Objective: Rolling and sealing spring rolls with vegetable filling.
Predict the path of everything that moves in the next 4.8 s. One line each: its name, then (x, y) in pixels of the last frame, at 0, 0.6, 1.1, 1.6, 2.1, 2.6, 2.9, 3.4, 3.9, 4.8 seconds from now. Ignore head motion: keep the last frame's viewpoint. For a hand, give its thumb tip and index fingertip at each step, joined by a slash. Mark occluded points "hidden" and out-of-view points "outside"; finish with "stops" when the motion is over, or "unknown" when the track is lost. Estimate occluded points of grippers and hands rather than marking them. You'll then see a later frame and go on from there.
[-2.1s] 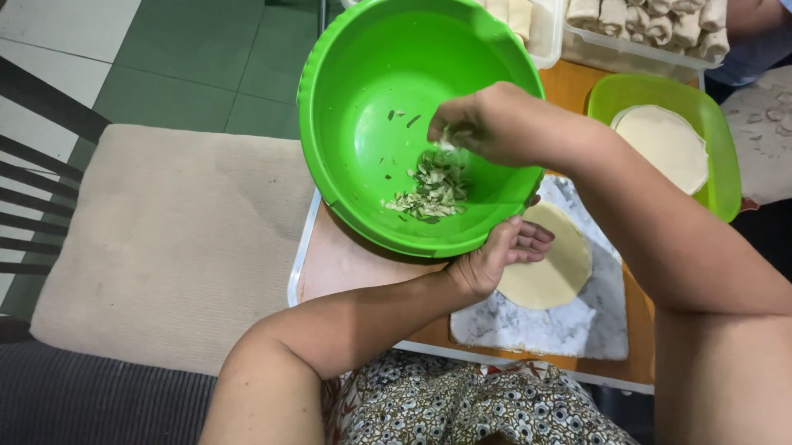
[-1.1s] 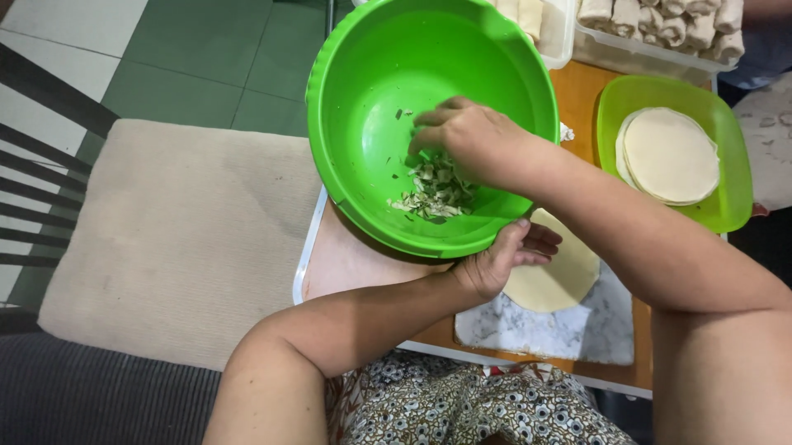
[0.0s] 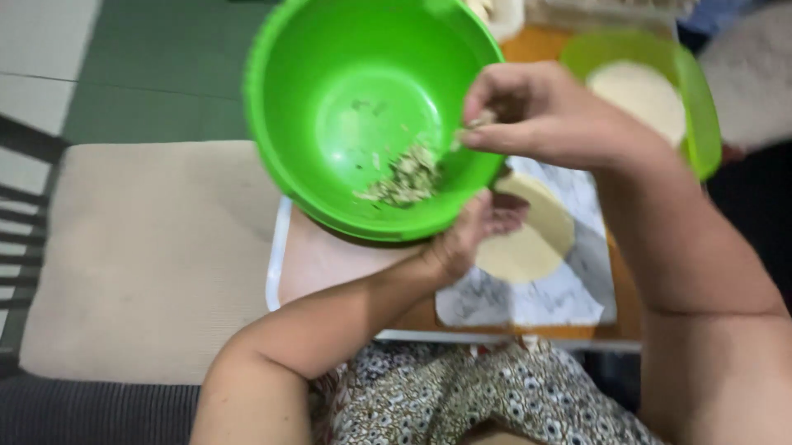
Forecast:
large green plastic bowl: (376, 109) (399, 105) (400, 103) (399, 104) (400, 95) (394, 107) (389, 112) (368, 109) (366, 104) (381, 95)
pinch of shredded vegetable filling: (476, 124) (508, 246) (500, 238) (503, 243) (508, 235) (493, 244) (501, 230) stops
left hand: (485, 189)/(514, 184) (474, 181)/(504, 166) (473, 184)/(502, 169) (472, 185)/(498, 170) (468, 187)/(497, 170) (460, 184)/(492, 173) (459, 183)/(489, 171) (454, 185)/(487, 185) (465, 183)/(498, 183) (480, 188)/(508, 189)
right hand: (471, 145)/(469, 131) (531, 252)/(515, 237) (525, 243)/(524, 233) (522, 242)/(527, 234) (535, 237)/(525, 221) (531, 246)/(527, 241) (530, 233)/(533, 227) (391, 144)/(388, 131) (375, 146)/(372, 140) (378, 165)/(379, 164)

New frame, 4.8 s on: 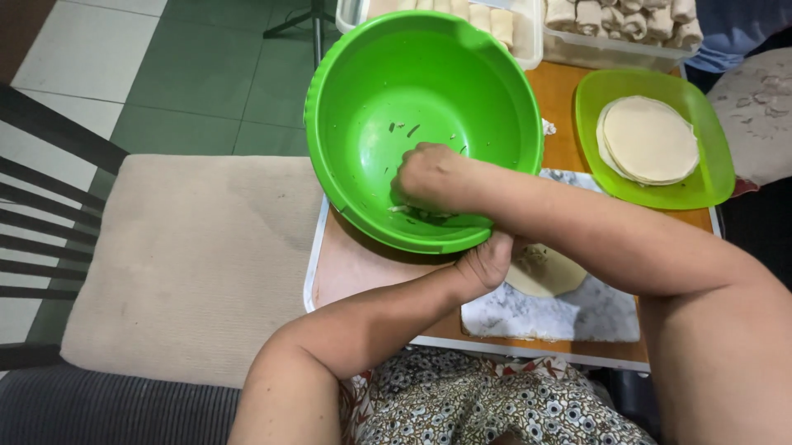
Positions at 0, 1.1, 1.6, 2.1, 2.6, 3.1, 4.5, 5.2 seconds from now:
large green plastic bowl: (423, 131) (413, 136) (424, 125) (431, 127) (426, 114) stops
pinch of shredded vegetable filling: (535, 255) (535, 255) (535, 255) (535, 255) (548, 250) (554, 255) (566, 253) (558, 250)
left hand: (511, 219)/(538, 221) (503, 224)/(523, 217) (501, 182)/(532, 178) (493, 170)/(529, 173) (570, 242)/(571, 228) (559, 271)/(564, 246) (567, 263)/(567, 248) (541, 227)/(554, 218)
right hand: (415, 195)/(416, 193) (406, 177)/(412, 172) (578, 203)/(579, 196) (603, 260)/(601, 250) (591, 261)/(582, 252) (588, 260)/(585, 254) (594, 251)/(584, 245) (562, 174)/(563, 159)

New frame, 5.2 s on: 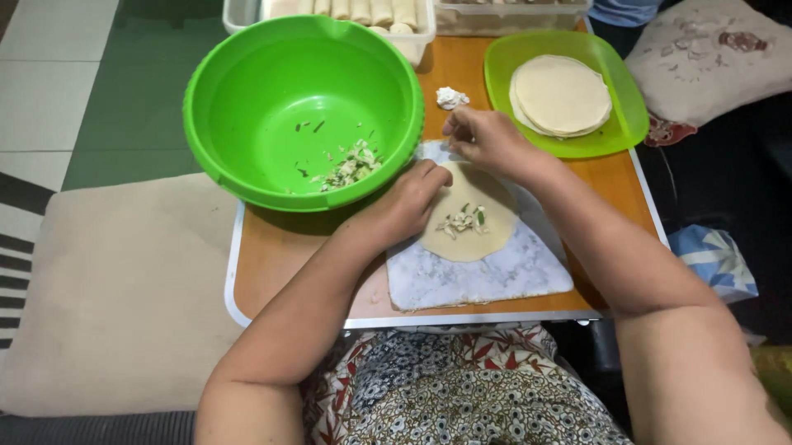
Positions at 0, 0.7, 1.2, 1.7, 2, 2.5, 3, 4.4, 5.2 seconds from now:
left hand: (438, 196)/(445, 185) (457, 198)/(456, 182) (444, 225)/(444, 210) (448, 212)/(449, 206) (451, 213)/(451, 201) (466, 224)/(455, 203) (450, 211)/(457, 204) (436, 219)/(444, 202) (455, 214)/(450, 205)
right hand: (456, 146)/(453, 132) (494, 192)/(485, 171) (492, 210)/(486, 201) (481, 209)/(482, 202) (473, 210)/(477, 203) (487, 202)/(476, 193) (485, 209)/(477, 202) (490, 207)/(476, 202) (501, 214)/(485, 216)

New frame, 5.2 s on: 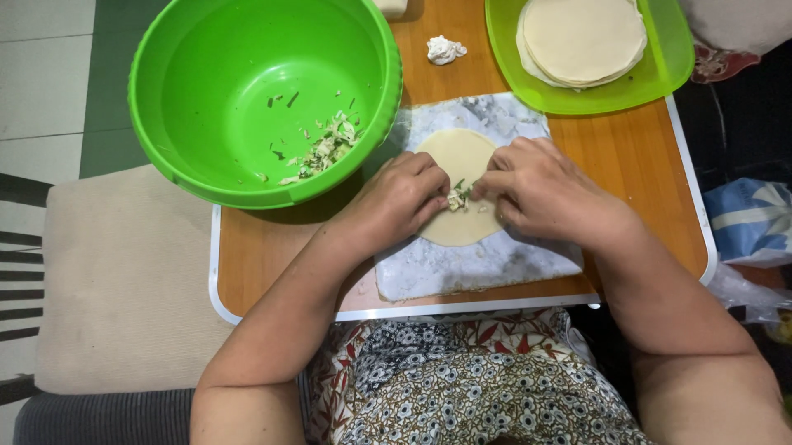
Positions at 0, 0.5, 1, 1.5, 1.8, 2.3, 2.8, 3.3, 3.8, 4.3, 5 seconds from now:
left hand: (445, 203)/(439, 193) (459, 210)/(460, 183) (454, 207)/(456, 191) (446, 200)/(449, 192) (447, 199)/(451, 192) (440, 198)/(452, 187) (440, 199)/(452, 188) (444, 209)/(446, 199) (435, 208)/(434, 198) (443, 203)/(436, 196) (445, 199)/(452, 190)
right hand: (500, 198)/(482, 202) (503, 201)/(490, 209) (491, 181)/(475, 174) (479, 193)/(478, 185) (483, 188)/(469, 176) (476, 191)/(476, 184) (478, 192)/(474, 189) (467, 240)/(467, 230) (456, 243)/(465, 236) (469, 196)/(465, 188) (465, 185)/(466, 180)

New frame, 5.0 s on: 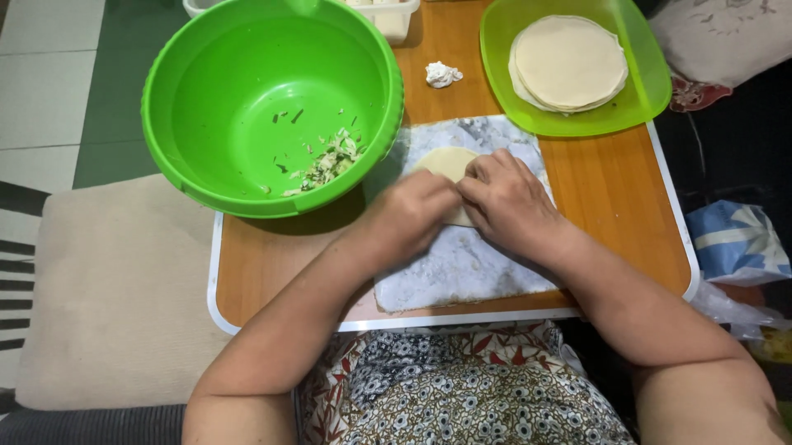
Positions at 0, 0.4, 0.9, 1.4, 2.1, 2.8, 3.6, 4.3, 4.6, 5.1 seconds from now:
spring roll wrapper: (453, 185) (454, 185) (454, 186) (455, 185) (456, 190) (457, 187) (447, 186) (446, 181) (444, 192) (445, 199)
left hand: (445, 209)/(451, 201) (470, 237)/(474, 218) (479, 250)/(478, 221) (484, 239)/(487, 197) (445, 188)/(460, 142) (442, 180)/(459, 141) (473, 259)/(451, 242) (468, 250)/(456, 234) (426, 191)/(445, 171) (461, 245)/(471, 223)
right hand: (463, 197)/(464, 193) (499, 200)/(498, 187) (505, 222)/(501, 212) (497, 213)/(500, 203) (481, 244)/(482, 236) (473, 221)/(471, 211) (485, 204)/(474, 168) (464, 211)/(459, 201) (461, 214)/(460, 206) (419, 218)/(406, 200)

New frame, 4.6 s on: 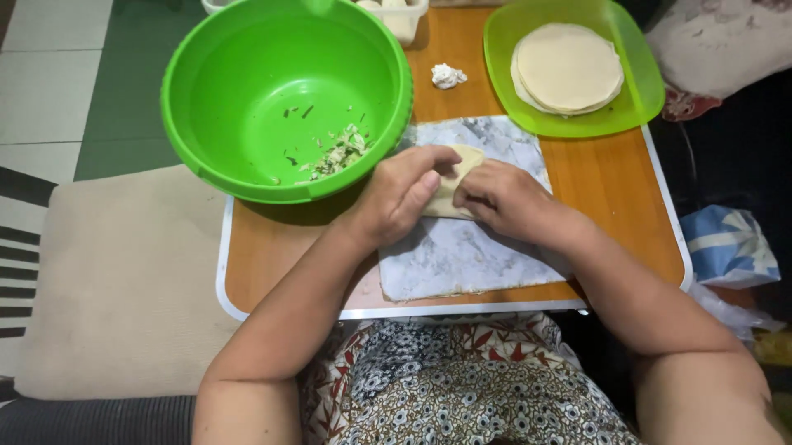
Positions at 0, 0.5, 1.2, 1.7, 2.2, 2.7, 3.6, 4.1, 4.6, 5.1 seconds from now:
spring roll wrapper: (449, 184) (451, 194) (452, 206) (463, 195) (460, 176) (460, 178) stops
left hand: (435, 178)/(451, 160) (468, 226)/(479, 203) (435, 235)/(415, 211) (448, 216)/(447, 201) (452, 211)/(455, 201) (447, 222)/(456, 208) (448, 226)/(454, 215) (460, 234)/(457, 216) (459, 224)/(464, 194) (444, 210)/(453, 176)
right hand: (465, 207)/(464, 199) (424, 210)/(412, 192) (437, 197)/(435, 188) (467, 194)/(468, 188) (476, 190)/(468, 182) (459, 153)/(466, 142) (455, 173)/(450, 157) (475, 155)/(478, 151) (474, 155)/(477, 148) (467, 215)/(471, 191)

